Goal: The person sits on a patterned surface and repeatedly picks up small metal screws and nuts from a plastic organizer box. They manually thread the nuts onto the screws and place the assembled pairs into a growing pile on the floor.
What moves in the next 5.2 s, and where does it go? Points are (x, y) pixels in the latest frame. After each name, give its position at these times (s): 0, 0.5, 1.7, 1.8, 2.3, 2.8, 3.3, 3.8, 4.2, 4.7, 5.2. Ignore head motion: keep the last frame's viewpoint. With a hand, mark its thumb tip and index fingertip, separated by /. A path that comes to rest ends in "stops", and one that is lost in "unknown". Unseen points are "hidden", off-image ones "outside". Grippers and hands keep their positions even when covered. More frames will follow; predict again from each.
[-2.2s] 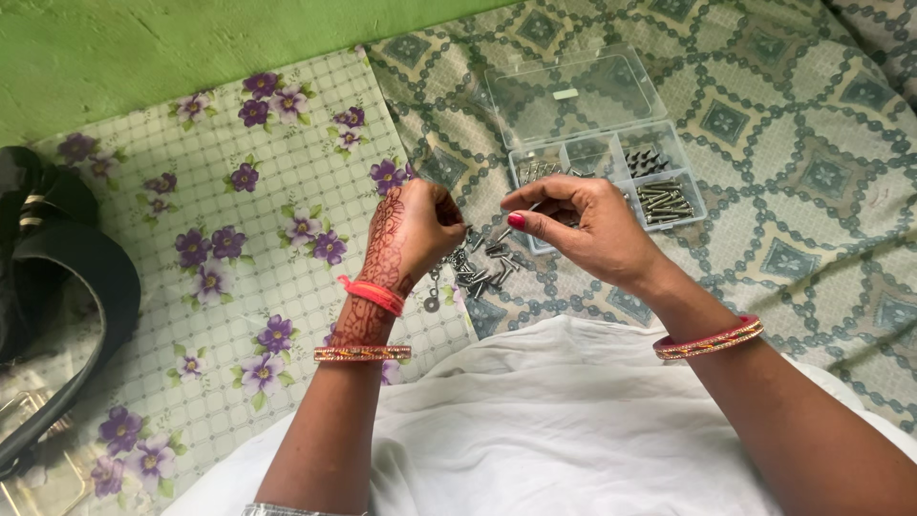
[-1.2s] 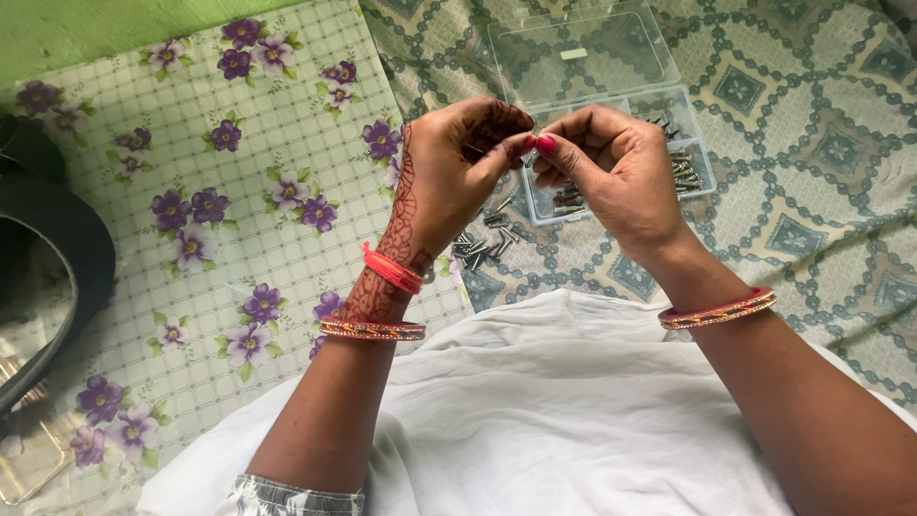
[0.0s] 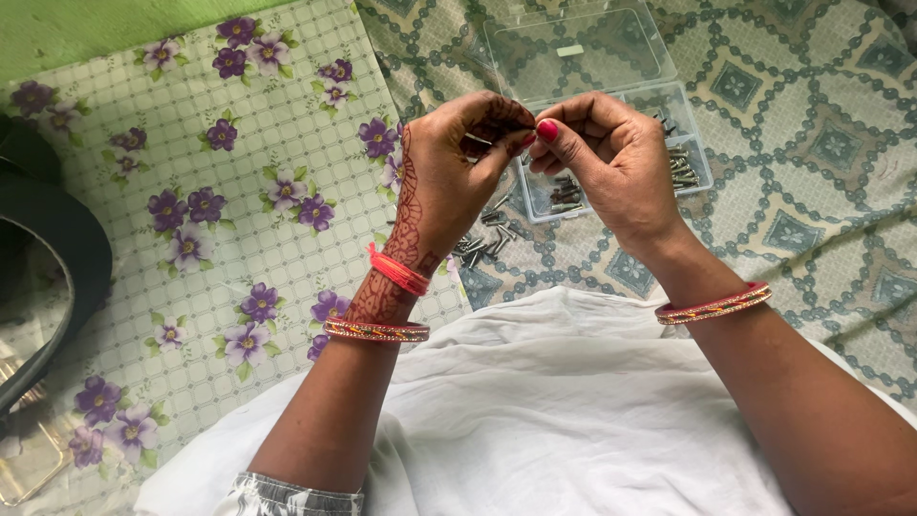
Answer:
small dark screw: (533, 129) (535, 122) (537, 104) (583, 66) (675, 94) hidden hidden hidden hidden hidden hidden
left hand: (526, 132)/(527, 118) (525, 126)/(529, 110) (517, 128)/(522, 90) (506, 127)/(513, 84) (504, 127)/(505, 83) (506, 140)/(510, 99) (499, 145)/(499, 109) (480, 253)/(470, 236) (445, 219)/(448, 219) (462, 239)/(470, 237) (512, 154)/(513, 149)
right hand: (548, 129)/(539, 127) (552, 123)/(542, 124) (554, 115)/(549, 100) (599, 77)/(597, 61) (685, 96)/(687, 85) (672, 105)/(671, 100) (672, 79)/(676, 63) (584, 110)/(577, 87) (584, 110)/(574, 86) (566, 124)/(555, 103) (550, 131)/(538, 105)

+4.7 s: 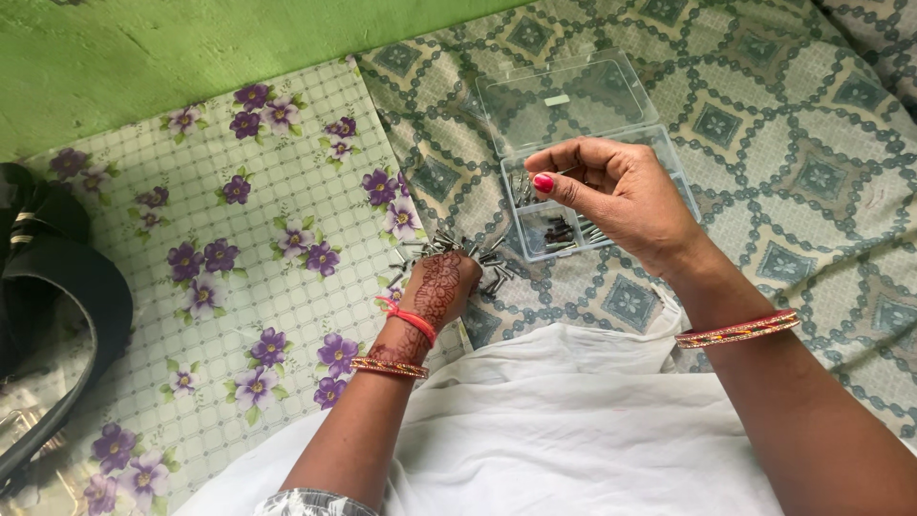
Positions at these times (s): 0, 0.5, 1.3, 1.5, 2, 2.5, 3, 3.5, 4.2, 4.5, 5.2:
small dark screw: hidden hidden (516, 180) (517, 172) (520, 161) (515, 171) (520, 178) (516, 169) (514, 163) (514, 170) (636, 134)
left hand: (457, 284)/(465, 282) (497, 209)/(498, 205) (501, 179)/(505, 168) (502, 178)/(504, 165) (505, 169)/(505, 151) (501, 173)/(507, 164) (506, 186)/(511, 172) (500, 173)/(508, 164) (502, 176)/(505, 155) (497, 178)/(504, 161) (492, 173)/(467, 123)
right hand: (542, 186)/(532, 166) (528, 193)/(516, 169) (524, 186)/(523, 177) (528, 175)/(521, 170) (530, 167)/(522, 165) (523, 179)/(522, 168) (531, 169)/(523, 169) (529, 177)/(526, 168) (531, 169)/(524, 161) (526, 173)/(520, 159) (644, 130)/(648, 120)

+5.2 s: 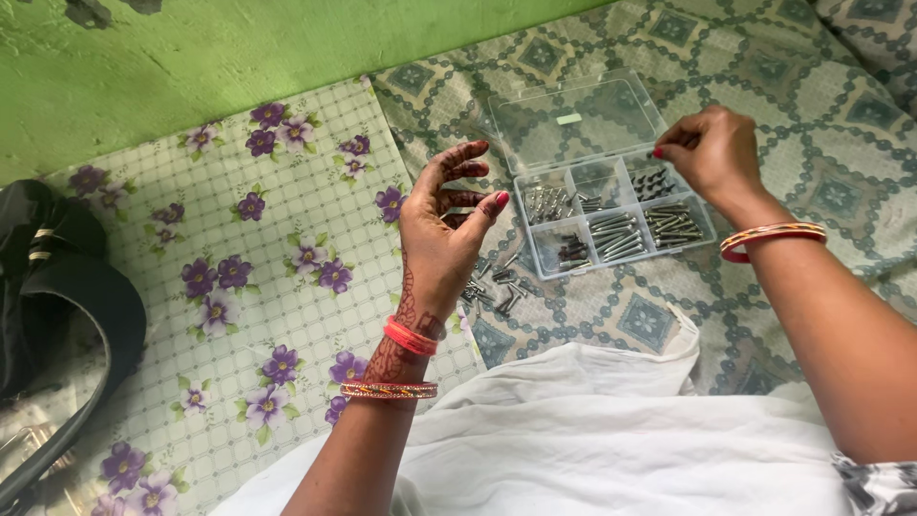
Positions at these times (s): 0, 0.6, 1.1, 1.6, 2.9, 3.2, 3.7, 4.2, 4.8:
left hand: (505, 197)/(481, 148) (504, 200)/(481, 151) (460, 227)/(454, 218) (421, 280)/(424, 269) (520, 229)/(520, 216) (524, 217)/(530, 205) stops
right hand: (659, 150)/(663, 141) (651, 164)/(654, 158) (618, 145)/(619, 134) (541, 256)/(531, 239) (540, 222)/(531, 212) (551, 208)/(544, 204) (554, 203)/(543, 207) (552, 207)/(541, 209) (549, 209)/(540, 203)

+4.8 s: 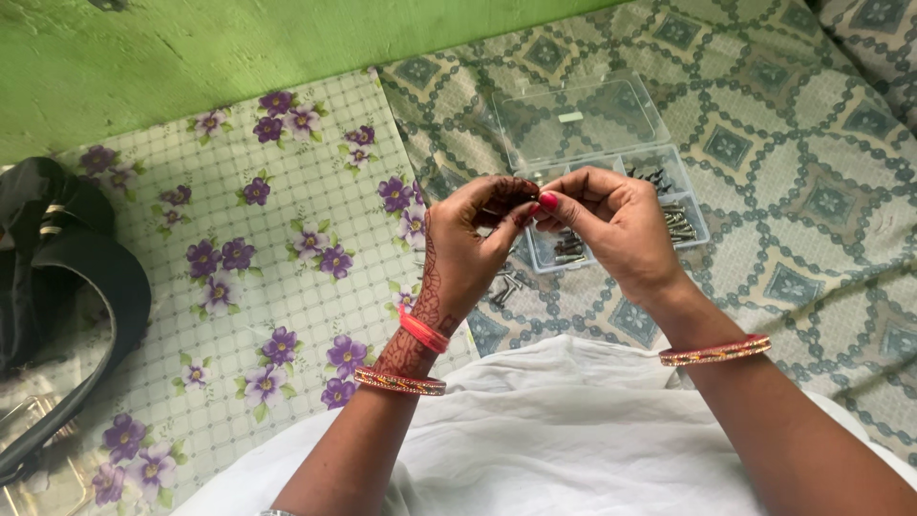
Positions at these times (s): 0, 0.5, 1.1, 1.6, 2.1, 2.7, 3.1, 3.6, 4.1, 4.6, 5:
small dark screw: (536, 198) (533, 191) (533, 194) (540, 194) (533, 192) (535, 191) (534, 189) (645, 139) hidden hidden hidden
left hand: (530, 205)/(529, 189) (520, 197)/(526, 181) (512, 203)/(525, 182) (524, 199)/(530, 185) (522, 196)/(527, 182) (522, 198)/(526, 180) (520, 196)/(523, 184) (470, 203)/(467, 194) (421, 262)/(409, 248) (417, 267)/(409, 252) (422, 266)/(424, 260)
right hand: (551, 199)/(542, 193) (552, 199)/(541, 190) (550, 195)/(541, 190) (552, 195)/(544, 195) (547, 201)/(539, 192) (551, 198)/(541, 188) (547, 198)/(541, 182) (655, 138)/(658, 132) (650, 161)/(649, 156) (650, 153)/(649, 149) (602, 149)/(602, 141)

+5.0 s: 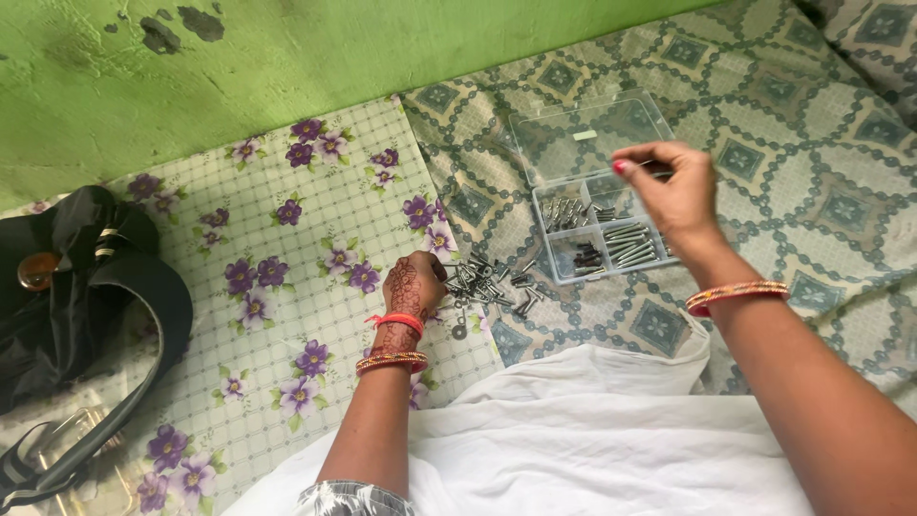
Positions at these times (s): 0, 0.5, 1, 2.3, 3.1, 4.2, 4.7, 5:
left hand: (439, 285)/(441, 278) (453, 290)/(455, 285) (462, 264)/(455, 262) (521, 224)/(525, 204) (534, 225)/(541, 230) (537, 219)/(535, 205) stops
right hand: (617, 167)/(617, 159) (579, 246)/(568, 231) (556, 238)/(545, 226) (564, 217)/(564, 195) (552, 229)/(550, 205) (561, 217)/(549, 213) (560, 216)/(554, 205) (562, 212)/(555, 207)

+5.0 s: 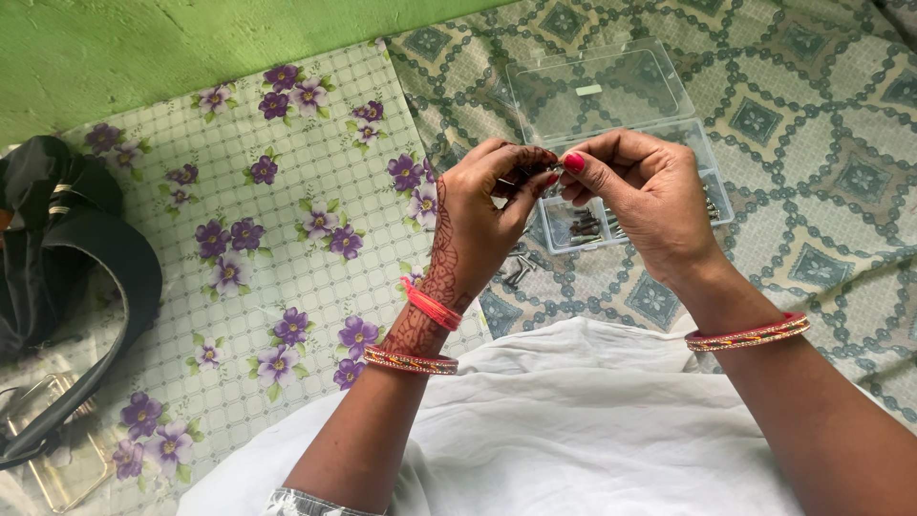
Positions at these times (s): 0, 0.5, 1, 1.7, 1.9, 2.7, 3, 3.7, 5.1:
small dark screw: (559, 165) (555, 162) (552, 164) (686, 100) (689, 132) hidden hidden hidden hidden
short black screw: hidden hidden hidden hidden hidden (500, 163) (502, 168) hidden (382, 253)
left hand: (550, 176)/(548, 160) (547, 167)/(546, 156) (528, 176)/(544, 151) (515, 158)/(533, 141) (519, 151)/(512, 125) (504, 170)/(516, 141) (507, 173)/(518, 149) (402, 217)/(403, 214) (512, 219)/(512, 219)
right hand: (575, 163)/(566, 159) (569, 167)/(563, 155) (569, 169)/(560, 168) (693, 108)/(693, 96) (695, 131)/(702, 120) (689, 135)/(693, 124) (652, 115)/(657, 110) (562, 264)/(554, 242) (559, 218)/(551, 193)

